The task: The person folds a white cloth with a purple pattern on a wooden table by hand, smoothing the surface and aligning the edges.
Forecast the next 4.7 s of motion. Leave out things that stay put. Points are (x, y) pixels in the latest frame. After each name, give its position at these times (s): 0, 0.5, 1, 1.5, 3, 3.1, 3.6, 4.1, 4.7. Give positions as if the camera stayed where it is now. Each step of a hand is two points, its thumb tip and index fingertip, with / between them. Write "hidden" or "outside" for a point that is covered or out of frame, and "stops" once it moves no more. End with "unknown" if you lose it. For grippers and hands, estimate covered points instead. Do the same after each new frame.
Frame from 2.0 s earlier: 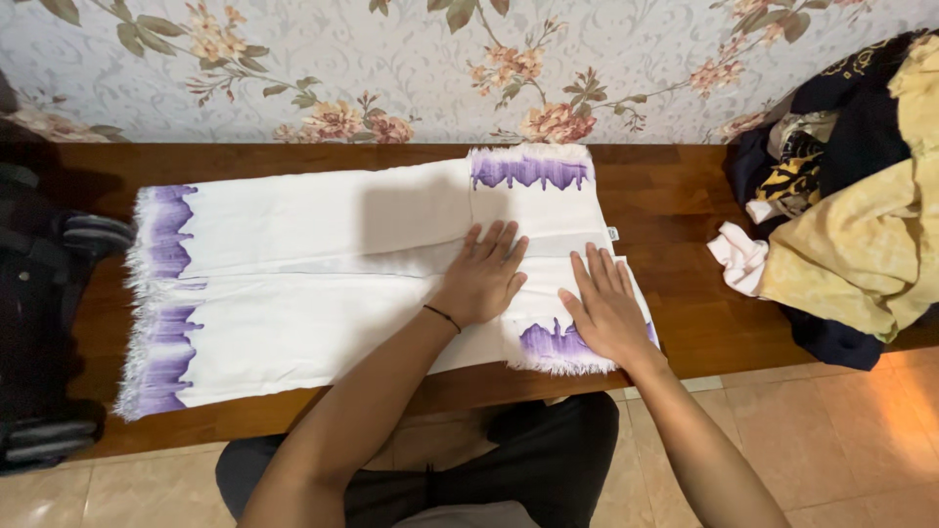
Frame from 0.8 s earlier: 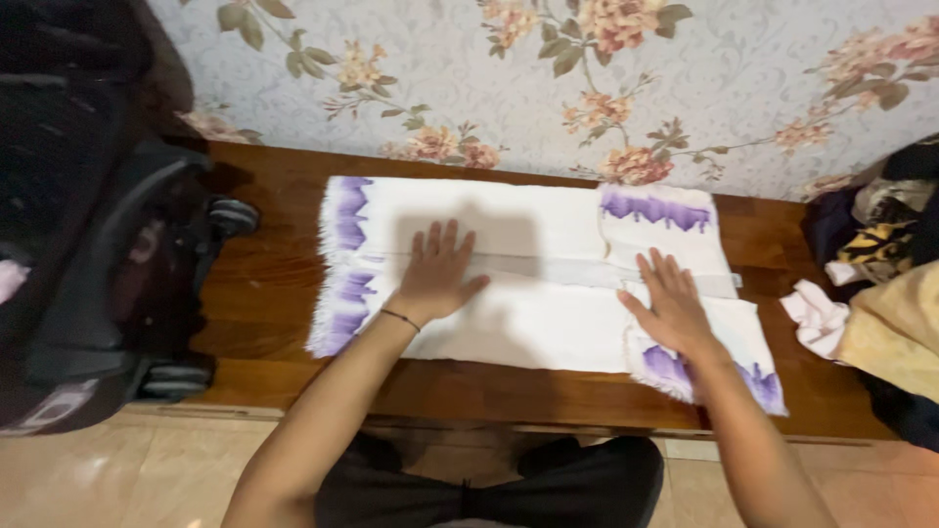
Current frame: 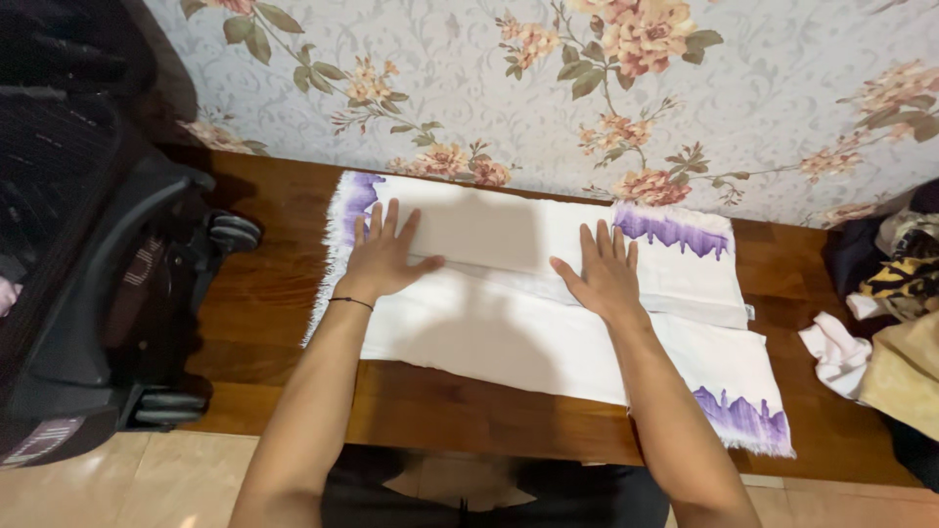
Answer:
left hand: (442, 262)/(412, 209) (421, 282)/(385, 226) (570, 375)/(558, 321) (393, 331)/(372, 284) (524, 342)/(517, 292) (527, 358)/(518, 307) (379, 329)/(363, 284) (541, 270)/(529, 228) (385, 218)/(364, 185)
right hand: (554, 262)/(587, 226) (545, 270)/(577, 228) (544, 284)/(555, 246) (545, 283)/(560, 247) (544, 283)/(561, 245) (543, 285)/(561, 246) (539, 284)/(558, 247) (549, 266)/(567, 230) (548, 262)/(564, 229)

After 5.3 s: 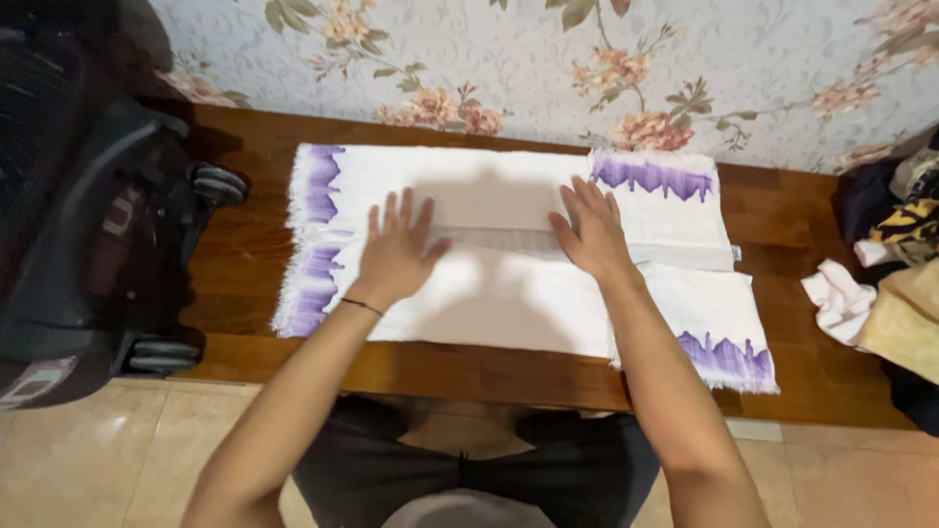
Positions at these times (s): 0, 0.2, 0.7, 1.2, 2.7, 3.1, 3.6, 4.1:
white cloth with purple pattern: (516, 252) (516, 252) (501, 258) (465, 253) (567, 264) (568, 262) (528, 246) (537, 263)
left hand: (447, 244)/(424, 201) (364, 256)/(328, 212) (331, 285)/(312, 271) (259, 282)/(250, 266) (587, 302)/(602, 285) (580, 303)/(598, 277) (361, 272)/(369, 238) (521, 326)/(539, 299)
right hand: (558, 213)/(566, 180) (526, 205)/(531, 190) (285, 213)/(311, 181) (262, 189)/(278, 184) (600, 180)/(581, 188) (585, 175)/(558, 183) (385, 120)/(377, 124) (528, 182)/(519, 192)

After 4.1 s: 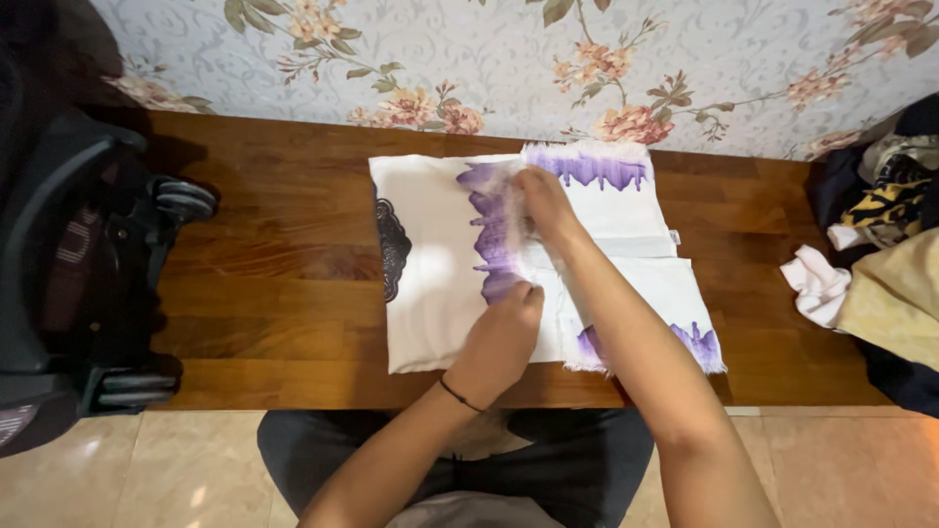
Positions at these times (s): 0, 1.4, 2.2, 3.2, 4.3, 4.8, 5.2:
white cloth with purple pattern: (531, 260) (500, 276) (486, 283) (484, 283) (483, 283) (502, 286) (502, 286)
left hand: (519, 327)/(536, 298) (419, 321)/(378, 285) (459, 293)/(424, 239) (507, 298)/(503, 292) (394, 300)/(397, 279) (472, 306)/(455, 235) (483, 310)/(470, 241)
right hand: (515, 176)/(507, 187) (532, 273)/(544, 227) (518, 291)/(514, 234) (572, 303)/(578, 296) (587, 288)/(607, 292) (498, 287)/(523, 234) (518, 299)/(542, 249)

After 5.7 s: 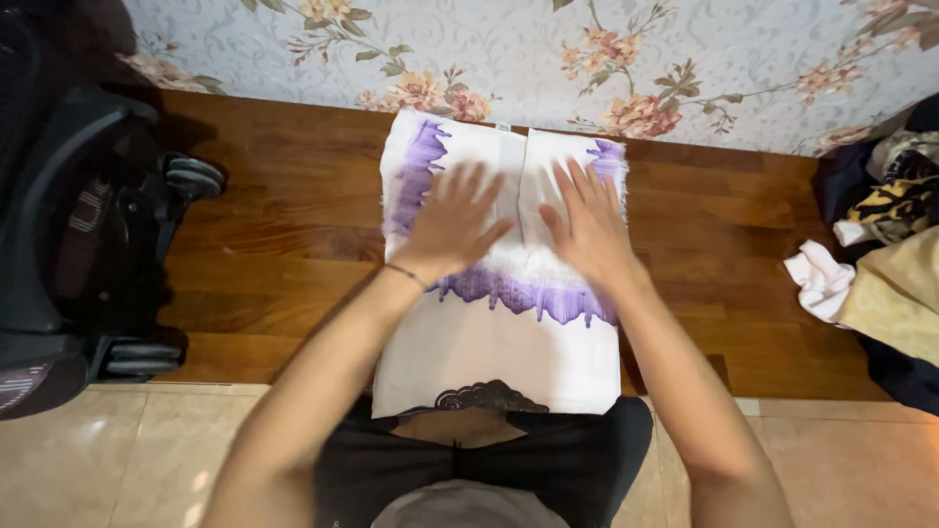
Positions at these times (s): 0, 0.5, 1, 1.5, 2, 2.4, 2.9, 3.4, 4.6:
left hand: (511, 224)/(498, 173) (525, 240)/(534, 202) (496, 203)/(495, 168) (491, 211)/(488, 174) (491, 211)/(489, 176) (486, 211)/(481, 174) (473, 206)/(457, 163) (473, 200)/(453, 158) (460, 216)/(429, 169)
right hand: (545, 216)/(557, 172) (544, 189)/(562, 153) (529, 198)/(557, 157) (534, 201)/(558, 162) (539, 208)/(557, 170) (537, 212)/(556, 173) (540, 212)/(567, 171) (538, 212)/(557, 168) (527, 225)/(543, 177)

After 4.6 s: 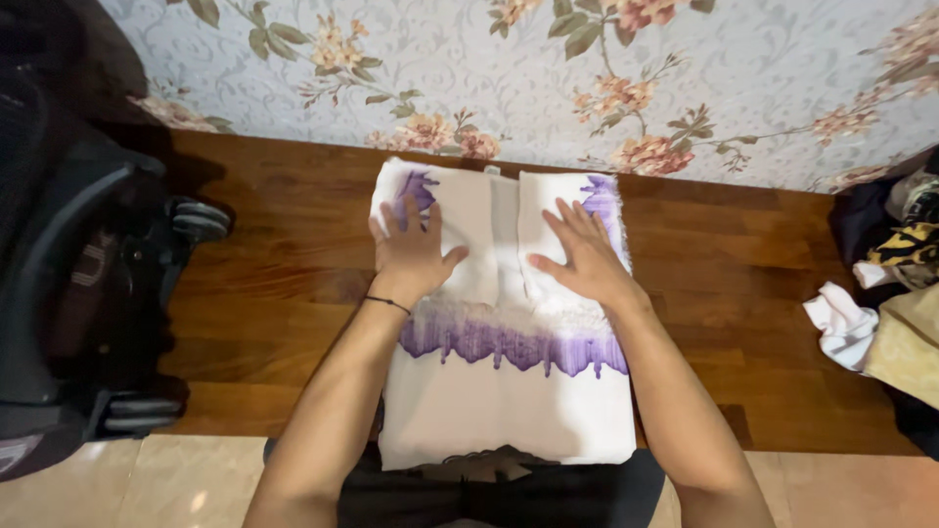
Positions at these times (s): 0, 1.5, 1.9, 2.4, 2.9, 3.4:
left hand: (465, 252)/(433, 204) (525, 305)/(526, 306) (522, 312)/(524, 306) (513, 311)/(514, 307) (485, 263)/(479, 217) (524, 288)/(535, 285)
right hand: (533, 261)/(548, 212) (539, 243)/(549, 234) (516, 237)/(527, 239) (514, 248)/(519, 221) (544, 249)/(563, 208) (528, 232)/(537, 237)

